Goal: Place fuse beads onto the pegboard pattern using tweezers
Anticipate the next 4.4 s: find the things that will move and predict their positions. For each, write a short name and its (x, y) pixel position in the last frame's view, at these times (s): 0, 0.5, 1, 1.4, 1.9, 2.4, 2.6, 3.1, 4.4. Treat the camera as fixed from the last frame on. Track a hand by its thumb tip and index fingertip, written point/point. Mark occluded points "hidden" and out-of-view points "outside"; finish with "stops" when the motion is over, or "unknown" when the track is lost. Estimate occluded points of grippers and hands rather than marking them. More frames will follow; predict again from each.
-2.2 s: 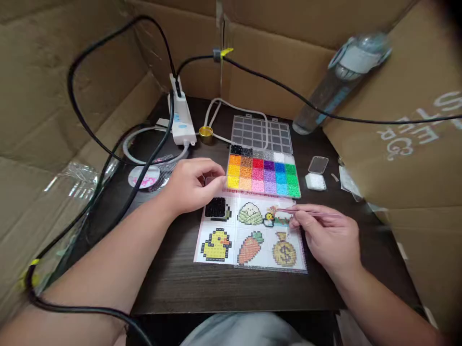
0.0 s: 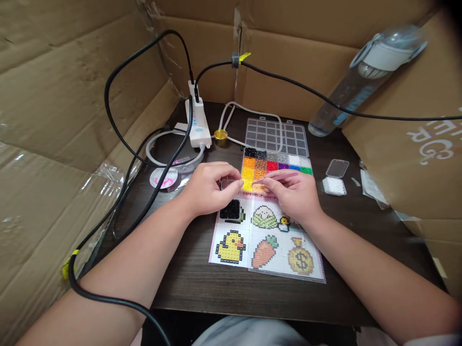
pink tweezers: (271, 179) (272, 179) (296, 203) (318, 225) (316, 224) (316, 223) (316, 224) (323, 192) (272, 176)

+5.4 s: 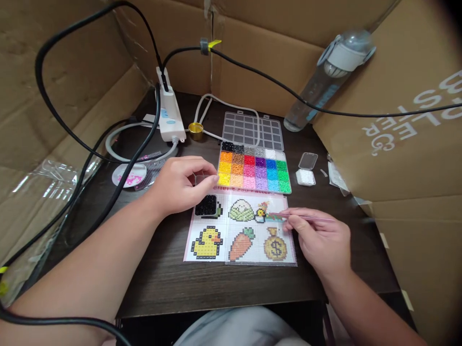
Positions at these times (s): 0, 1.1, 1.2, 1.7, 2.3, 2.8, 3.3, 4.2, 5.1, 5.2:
pink tweezers: (299, 215) (290, 214) (289, 214) (297, 182) (248, 169) stops
right hand: (290, 215)/(285, 216) (282, 212)/(277, 214) (282, 212)/(277, 214) (280, 182)/(277, 184) (238, 171)/(238, 171) (233, 172)/(232, 172) (233, 173)/(233, 173) (235, 172)/(235, 175) stops

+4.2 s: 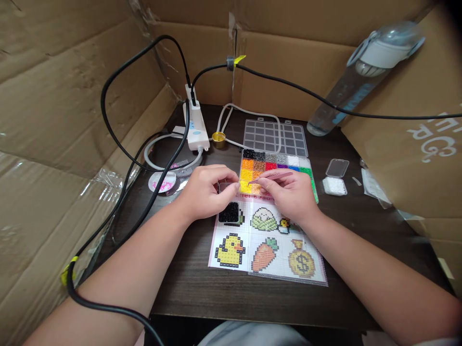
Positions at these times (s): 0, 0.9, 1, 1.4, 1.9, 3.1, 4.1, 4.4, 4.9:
pink tweezers: (269, 179) (271, 179) (271, 179) (311, 172) (333, 230) (314, 229) (281, 170) (271, 175) (272, 178)
right hand: (259, 179)/(258, 182) (260, 180)/(260, 183) (260, 180)/(261, 183) (291, 170)/(287, 175) (319, 227)/(313, 236) (301, 228)/(295, 226) (266, 174)/(264, 174) (262, 178)/(261, 178) (262, 179)/(262, 180)

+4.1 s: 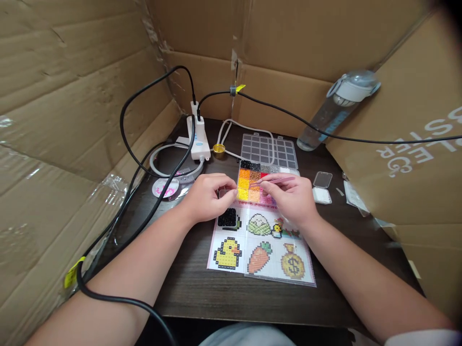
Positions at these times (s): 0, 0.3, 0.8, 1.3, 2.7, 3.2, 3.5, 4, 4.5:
pink tweezers: (275, 180) (266, 184) (267, 186) (267, 186) (308, 230) (307, 230) (307, 231) (308, 229) (287, 178)
right hand: (262, 183)/(260, 183) (258, 186)/(257, 187) (259, 187)/(258, 188) (258, 186)/(258, 188) (297, 226)/(292, 228) (295, 227)/(290, 228) (295, 228)/(290, 228) (298, 228)/(293, 228) (274, 181)/(273, 182)

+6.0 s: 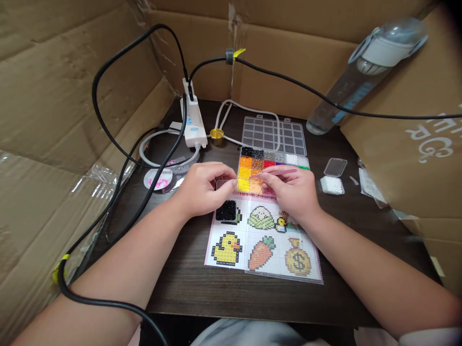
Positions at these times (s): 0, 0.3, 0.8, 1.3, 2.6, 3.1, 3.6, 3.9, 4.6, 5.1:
pink tweezers: (271, 174) (295, 169) (326, 229) (315, 227) (315, 229) (313, 229) (315, 228) (316, 228) (272, 174) (270, 180)
right hand: (259, 173)/(260, 175) (277, 167)/(277, 170) (312, 225)/(307, 225) (303, 225)/(298, 228) (301, 226)/(297, 226) (300, 227)/(296, 227) (301, 226)/(296, 228) (302, 225)/(297, 228) (261, 175)/(261, 176) (260, 181)/(259, 183)

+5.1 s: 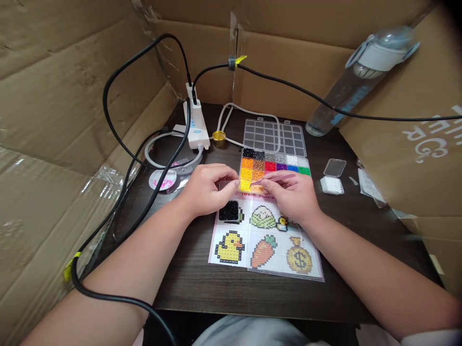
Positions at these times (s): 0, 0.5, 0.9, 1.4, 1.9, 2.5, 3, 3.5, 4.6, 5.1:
pink tweezers: (271, 180) (276, 178) (321, 221) (314, 223) (314, 224) (303, 182) (271, 177) (271, 176) (272, 174) (323, 219)
right hand: (262, 181)/(260, 183) (267, 176)/(267, 177) (306, 217)/(302, 218) (300, 220)/(296, 221) (300, 221)/(296, 221) (288, 185)/(286, 190) (261, 179)/(260, 181) (261, 176)/(262, 176) (261, 174)/(262, 175) (309, 216)/(305, 216)

